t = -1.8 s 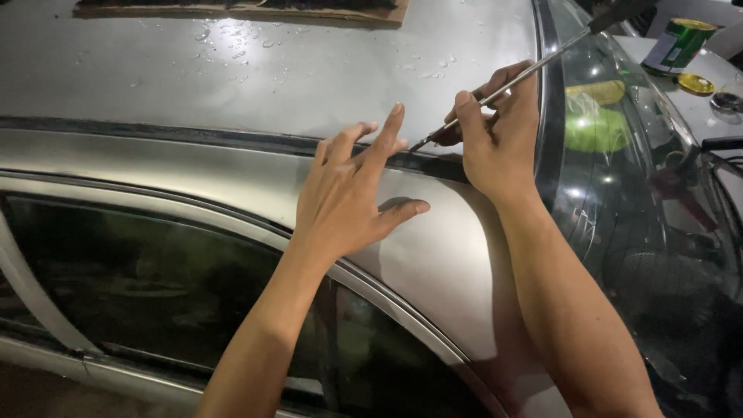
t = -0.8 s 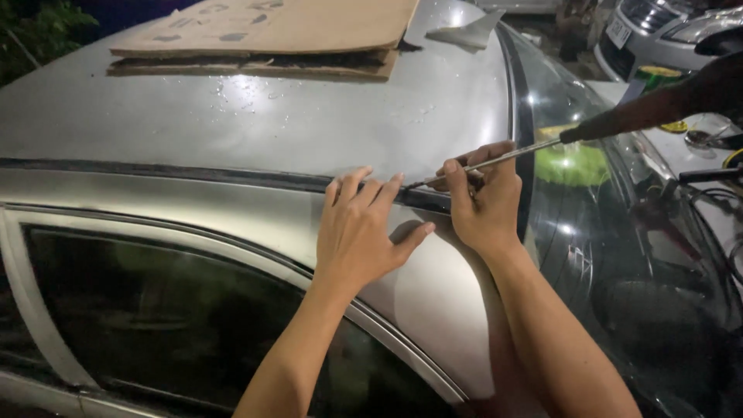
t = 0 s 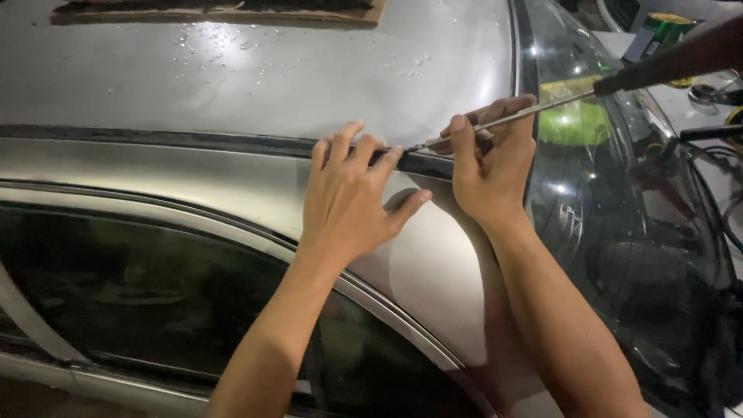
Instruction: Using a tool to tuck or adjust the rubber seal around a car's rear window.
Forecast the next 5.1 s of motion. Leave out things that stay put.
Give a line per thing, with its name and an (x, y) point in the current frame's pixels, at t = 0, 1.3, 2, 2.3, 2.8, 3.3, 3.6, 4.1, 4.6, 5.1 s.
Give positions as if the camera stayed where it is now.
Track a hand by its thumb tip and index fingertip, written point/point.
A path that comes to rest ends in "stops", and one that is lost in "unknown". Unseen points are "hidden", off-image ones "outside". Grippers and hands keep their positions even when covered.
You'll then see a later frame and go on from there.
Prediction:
long screwdriver with dark handle: (580, 95) (691, 105) (624, 105) (618, 110) (617, 109) (615, 111) (613, 113) stops
left hand: (424, 198)/(397, 152) (527, 180)/(499, 155) (533, 191)/(493, 149) (529, 194)/(492, 148) (528, 195)/(493, 150) (522, 187)/(492, 170) (523, 190)/(493, 161) (537, 197)/(499, 148) (509, 155)/(496, 164) (508, 155)/(494, 170)
right hand: (458, 115)/(480, 118) (603, 104)/(604, 109) (594, 105)/(596, 110) (586, 111)/(593, 113) (586, 111)/(593, 112) (585, 112)/(592, 113) (583, 113)/(589, 113) (607, 104)/(610, 98) (587, 111)/(595, 112) (583, 114)/(593, 115)

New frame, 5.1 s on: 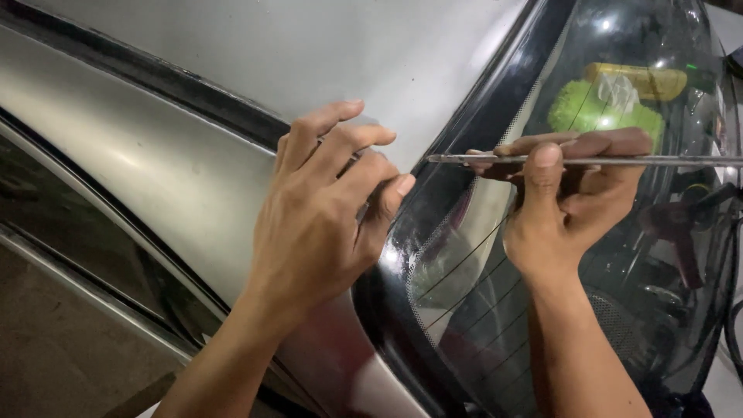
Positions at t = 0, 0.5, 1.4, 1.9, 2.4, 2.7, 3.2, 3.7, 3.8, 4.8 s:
long screwdriver with dark handle: (592, 160) (593, 161) (600, 144) (540, 234) (538, 271) (537, 267) (534, 267) (534, 273) (537, 269) (534, 277)
left hand: (407, 176)/(389, 188) (398, 186)/(406, 159) (436, 235)/(409, 193) (366, 282)/(330, 278) (337, 285)/(336, 293) (338, 284)/(336, 294) (340, 284)/(336, 294) (340, 287)/(336, 298) (342, 290)/(337, 297) (319, 287)/(319, 309)
right hand: (549, 147)/(573, 150) (548, 150)/(568, 148) (595, 133)/(600, 133) (483, 224)/(499, 225) (489, 244)/(517, 249) (483, 245)/(511, 247) (485, 241)/(515, 248) (479, 250)/(505, 257) (483, 246)/(511, 251) (458, 259)/(489, 264)

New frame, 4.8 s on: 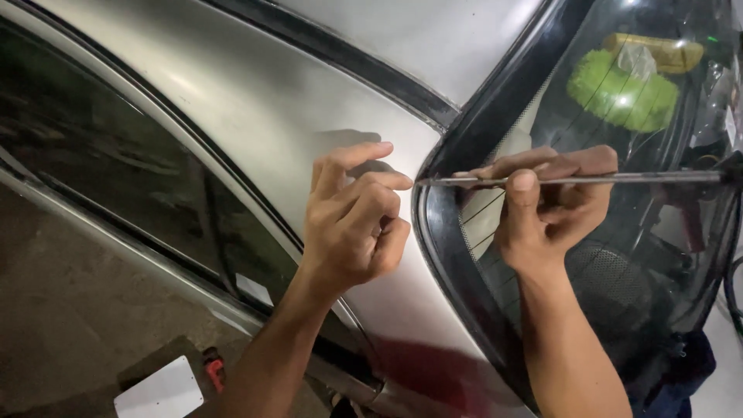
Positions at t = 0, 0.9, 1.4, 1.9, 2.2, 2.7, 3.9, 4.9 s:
long screwdriver with dark handle: (592, 179) (573, 178) (574, 173) (574, 172) (574, 178) (571, 174) (568, 176) (586, 162)
left hand: (381, 205)/(387, 219) (381, 206)/(384, 219) (381, 203)/(384, 219) (381, 204)/(384, 219) (380, 204)/(383, 219) (379, 201)/(385, 217) (382, 202)/(386, 216) (469, 333)/(464, 317)
right hand: (523, 166)/(546, 175) (511, 174)/(533, 178) (502, 185)/(523, 182) (500, 187)/(522, 183) (506, 184)/(527, 184) (497, 189)/(515, 185) (496, 189)/(518, 184) (553, 156)/(565, 159)

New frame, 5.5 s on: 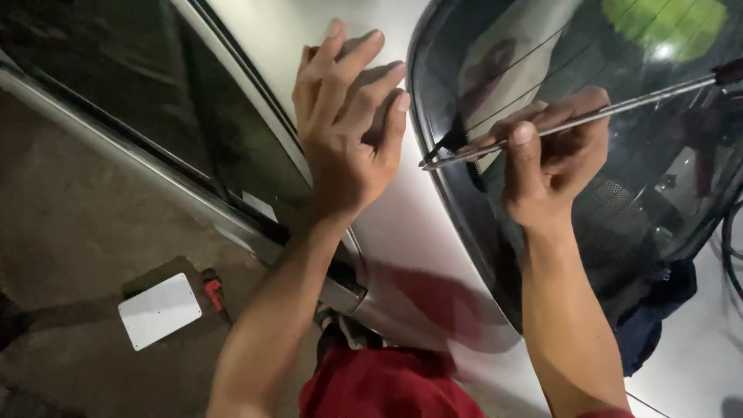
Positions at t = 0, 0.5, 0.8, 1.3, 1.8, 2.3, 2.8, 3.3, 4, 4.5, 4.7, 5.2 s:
long screwdriver with dark handle: (594, 116) (576, 123) (571, 128) (575, 133) (597, 163) (601, 296) (546, 328) (519, 326) (514, 328) (522, 330) (518, 332) (513, 333)
left hand: (404, 90)/(403, 73) (422, 105)/(406, 73) (421, 104)/(405, 70) (441, 154)/(428, 118) (439, 146)/(430, 136) (411, 117)/(416, 113) (415, 117)/(417, 114) (418, 117)/(420, 115) (425, 121)/(424, 121) (430, 126)/(432, 119) stops
right hand: (522, 121)/(540, 128) (527, 115)/(548, 126) (530, 121)/(543, 127) (532, 125)/(554, 126) (473, 161)/(503, 147) (479, 198)/(482, 188) (449, 215)/(453, 203) (446, 213)/(449, 206) (441, 213)/(446, 202) (446, 214)/(449, 202) (444, 213)/(446, 203) (439, 211)/(443, 197)

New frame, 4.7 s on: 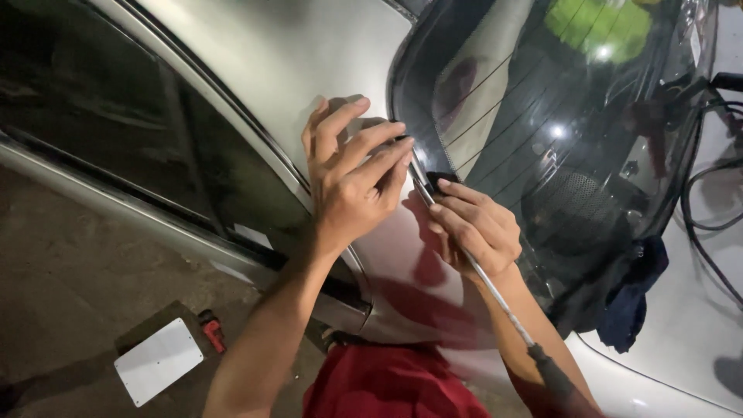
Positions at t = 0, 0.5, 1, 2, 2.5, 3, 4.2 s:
long screwdriver with dark handle: (513, 318) (509, 319) (518, 315) (514, 316) (560, 312) (599, 313) (553, 334)
left hand: (411, 147)/(413, 144) (410, 148)/(412, 145) (411, 148)/(413, 143) (411, 147)/(412, 144) (411, 153)/(413, 119) (458, 289)/(444, 275) (418, 182)/(419, 170)
right hand: (434, 222)/(434, 213) (429, 221)/(431, 209) (437, 222)/(437, 210) (435, 221)/(433, 209) (480, 218)/(475, 204) (497, 206)/(492, 188) (454, 241)/(449, 231)

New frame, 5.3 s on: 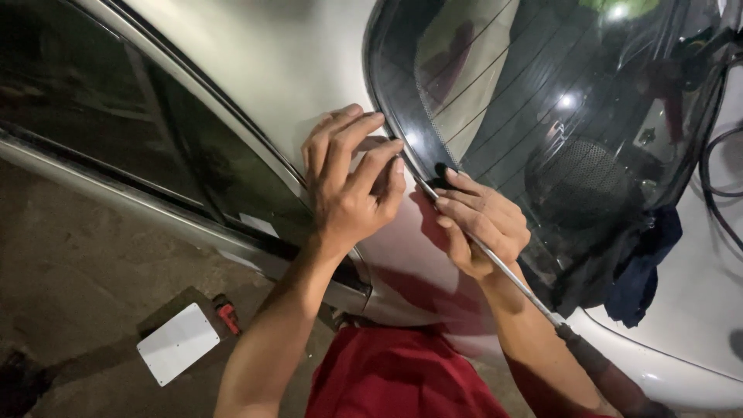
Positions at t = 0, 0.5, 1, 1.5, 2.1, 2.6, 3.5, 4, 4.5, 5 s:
long screwdriver with dark handle: (546, 310) (539, 310) (536, 311) (570, 309) (563, 312) stops
left hand: (402, 157)/(402, 144) (401, 156)/(403, 142) (397, 165)/(406, 150) (437, 242)/(440, 237) (412, 160)/(409, 155) stops
right hand: (440, 218)/(436, 205) (436, 217)/(433, 204) (438, 219)/(434, 204) (485, 225)/(477, 200) (449, 221)/(444, 211) stops

